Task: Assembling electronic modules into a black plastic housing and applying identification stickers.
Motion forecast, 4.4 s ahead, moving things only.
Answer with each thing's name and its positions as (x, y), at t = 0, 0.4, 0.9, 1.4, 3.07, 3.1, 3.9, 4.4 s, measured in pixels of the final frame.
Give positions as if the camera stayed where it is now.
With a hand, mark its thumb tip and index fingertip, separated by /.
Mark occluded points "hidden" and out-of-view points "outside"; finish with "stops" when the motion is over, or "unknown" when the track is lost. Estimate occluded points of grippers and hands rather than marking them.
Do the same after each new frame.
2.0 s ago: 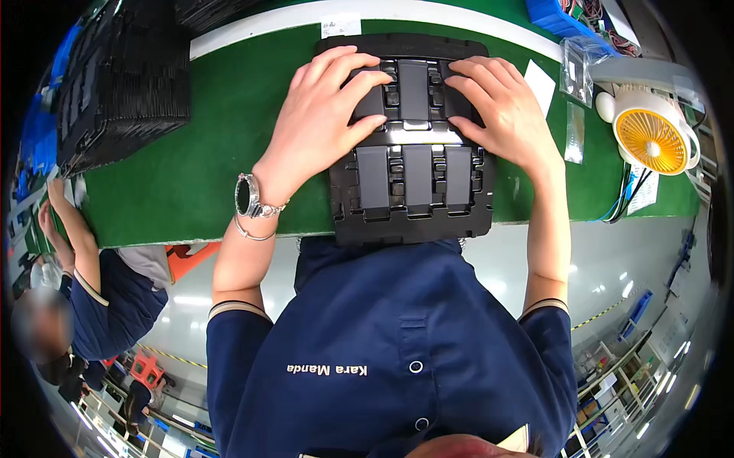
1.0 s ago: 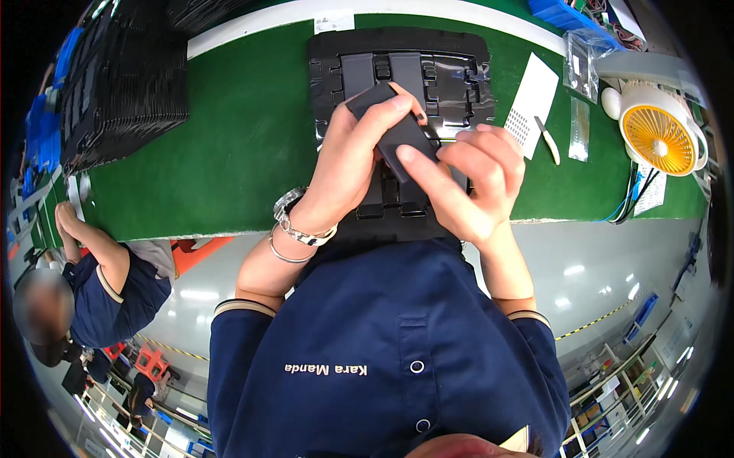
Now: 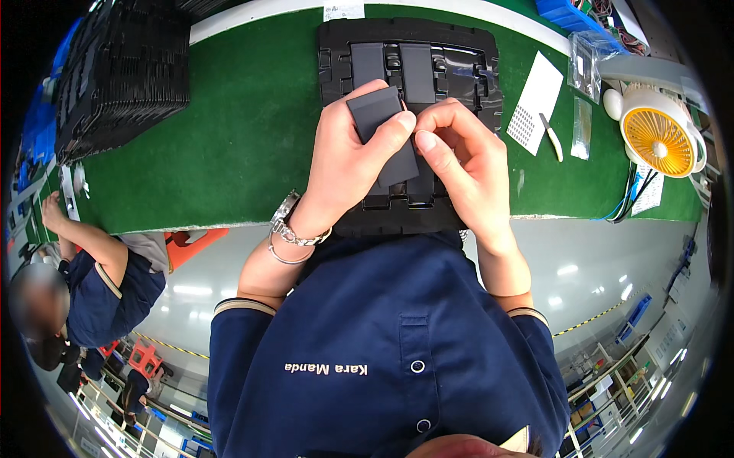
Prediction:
dark gray rectangular module: (384, 136) (383, 144) (387, 148) (391, 152) (462, 78) (461, 78) stops
dark gray rectangular module: (380, 170) (380, 170) (380, 170) (380, 170) (380, 170) (380, 170) (380, 117) (357, 154)
left hand: (414, 116)/(396, 131) (412, 126)/(393, 138) (415, 130)/(402, 135) (404, 107)/(407, 131) (335, 113)/(346, 111) (336, 112)/(347, 110) (328, 116)/(388, 161) (380, 121)/(375, 136)
right hand: (418, 137)/(419, 136) (416, 146)/(420, 142) (417, 138)/(411, 149) (422, 132)/(413, 146) (487, 113)/(479, 93) (486, 114)/(478, 92) (415, 138)/(418, 121) (408, 159)/(409, 148)

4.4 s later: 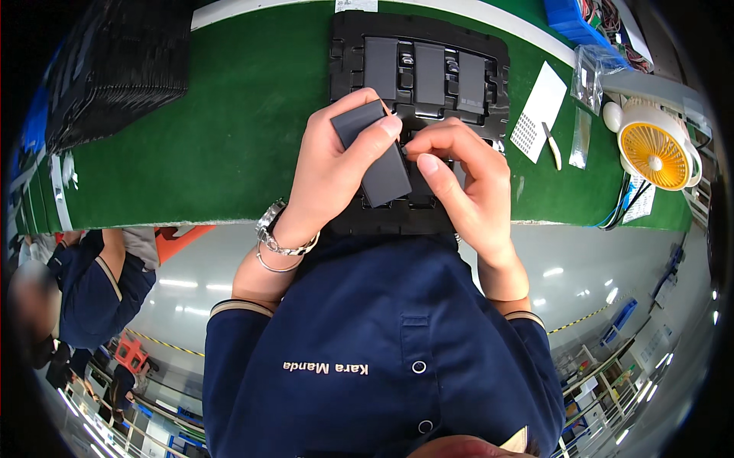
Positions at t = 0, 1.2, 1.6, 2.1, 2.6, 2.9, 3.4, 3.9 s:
dark gray rectangular module: (374, 153) (386, 159) (388, 160) (387, 156) (384, 160) (389, 165) (398, 177) (379, 178)
left hand: (395, 121)/(387, 136) (411, 136)/(388, 143) (415, 139)/(396, 143) (411, 133)/(395, 140) (412, 137)/(399, 146) (417, 145)/(404, 153) (417, 133)/(409, 147) (395, 146)/(382, 151)
right hand: (420, 161)/(421, 150) (422, 163)/(428, 160) (420, 170)/(425, 164) (419, 153)/(423, 151) (424, 150)/(414, 159) (418, 158)/(416, 167) (419, 163)/(415, 176) (424, 167)/(433, 153)

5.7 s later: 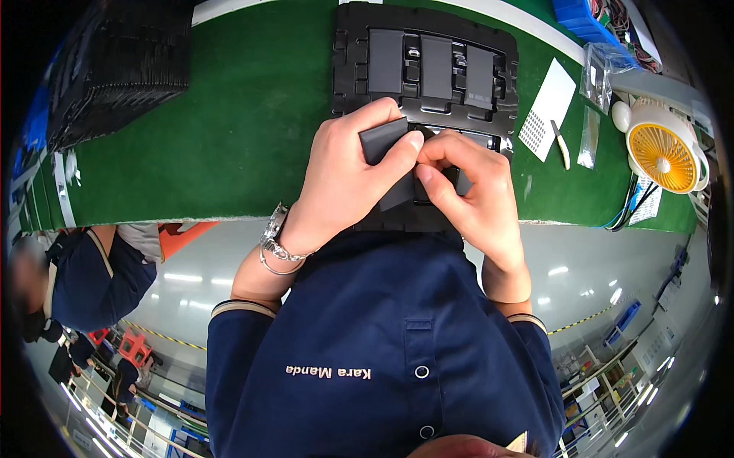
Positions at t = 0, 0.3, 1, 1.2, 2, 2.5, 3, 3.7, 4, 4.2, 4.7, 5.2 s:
dark gray rectangular module: (389, 164) (391, 166) (391, 162) (393, 163) (395, 164) (399, 167) (405, 168) (411, 185) (453, 151) (431, 163) (440, 155) (440, 155)
dark gray rectangular module: hidden hidden hidden hidden hidden hidden hidden hidden hidden hidden (473, 162) (406, 163)
left hand: (415, 136)/(393, 147) (416, 140)/(393, 146) (417, 135)/(395, 146) (421, 135)/(399, 149) (428, 137)/(413, 154) (430, 140)/(419, 156) (431, 133)/(423, 149) (427, 145)/(414, 150) (383, 182)/(375, 141) (377, 192)/(386, 158) (375, 189)/(397, 160) (413, 120)/(430, 154)
right hand: (423, 171)/(424, 163) (425, 172)/(427, 165) (423, 162)/(424, 158) (423, 161)/(424, 157) (436, 151)/(419, 161) (430, 159)/(423, 167) (435, 151)/(425, 165) (425, 166)/(424, 139) (465, 138)/(459, 113) (444, 145)/(441, 123) (481, 186)/(477, 159) (423, 202)/(408, 200)

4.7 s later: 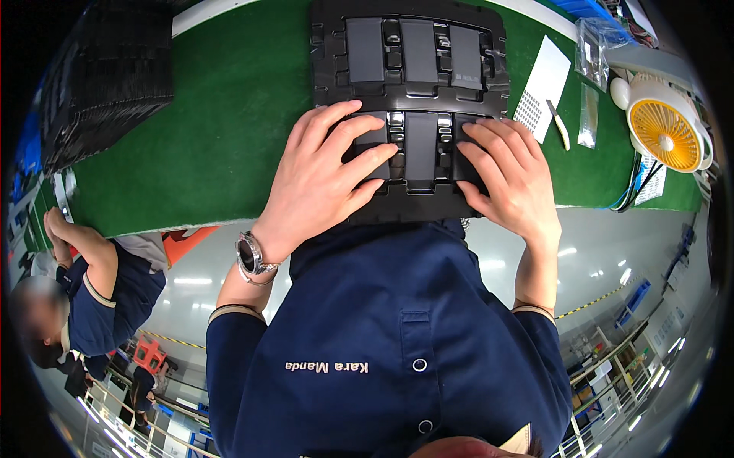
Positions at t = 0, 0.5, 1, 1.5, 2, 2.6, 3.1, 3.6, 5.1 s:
dark gray rectangular module: (370, 147) hidden hidden hidden hidden hidden hidden hidden outside
dark gray rectangular module: (420, 147) (420, 147) (420, 147) (420, 147) (420, 147) (420, 147) (420, 147) (420, 147) outside
dark gray rectangular module: (468, 149) (393, 154) (386, 157) (387, 155) (388, 159) (400, 172) (471, 148) (460, 142) hidden
left hand: (368, 182)/(388, 151) (395, 110)/(418, 144) (412, 125)/(397, 143) (413, 126)/(396, 143) (418, 133)/(409, 145) (427, 129)/(426, 149) (411, 166)/(411, 134) (412, 176)/(431, 146) (288, 140)/(282, 121)
right hand: (478, 173)/(471, 145) (416, 193)/(397, 193) (418, 156)/(420, 153) (421, 148)/(420, 152) (421, 149)/(415, 161) (426, 162)/(421, 172) (498, 151)/(504, 143) (475, 177)/(475, 167) unknown

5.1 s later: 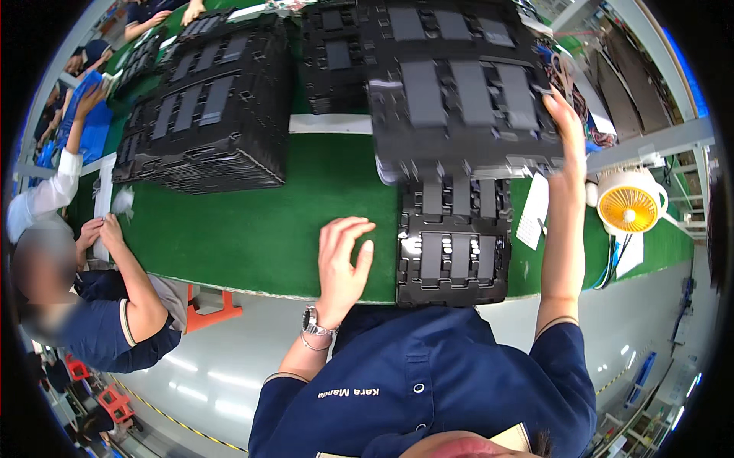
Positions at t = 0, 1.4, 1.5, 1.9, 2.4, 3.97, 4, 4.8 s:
dark gray rectangular module: (423, 94) (337, 52) stops
dark gray rectangular module: (473, 94) (373, 51) stops
dark gray rectangular module: (518, 97) (408, 50) stops
black plastic tray: (461, 60) (374, 49) stops
dark gray rectangular module: (431, 197) (432, 191) (432, 191) (428, 214) (426, 238) (424, 246) (424, 246) (428, 251)
left hand: (370, 243)/(369, 228) (383, 237)/(383, 224) (397, 235)/(399, 223) (391, 209)/(434, 220) (437, 221)/(431, 230) (437, 234)/(430, 236) (437, 234)/(430, 236) (430, 221)/(433, 240)
right hand: (547, 99)/(536, 82) (438, 213)/(435, 176) (436, 209)/(434, 177) (450, 236)/(443, 218) (451, 239)/(446, 234) (440, 236)/(437, 246) (440, 237)/(436, 246) (439, 239)/(439, 255)

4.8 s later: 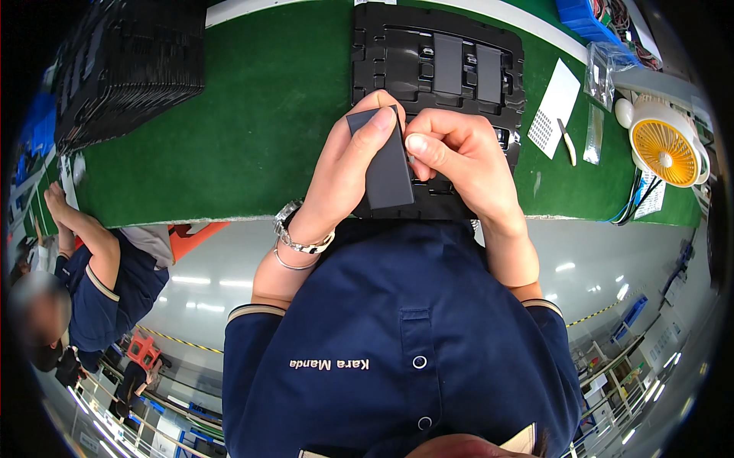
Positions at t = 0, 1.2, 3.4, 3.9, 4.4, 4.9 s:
dark gray rectangular module: (383, 157) (392, 80) hidden hidden hidden hidden
dark gray rectangular module: (447, 64) (447, 64) (384, 62) (383, 72) (388, 74) (392, 79)
left hand: (388, 108)/(400, 136) (389, 74)/(389, 48) (394, 46)/(386, 61) (399, 48)/(385, 68) (407, 53)/(388, 70) (412, 60)/(389, 73)
right hand: (407, 134)/(410, 157) (427, 108)/(429, 58) (410, 76)/(416, 76) (421, 74)/(419, 76) (420, 80)/(420, 82) (423, 86)/(425, 84)

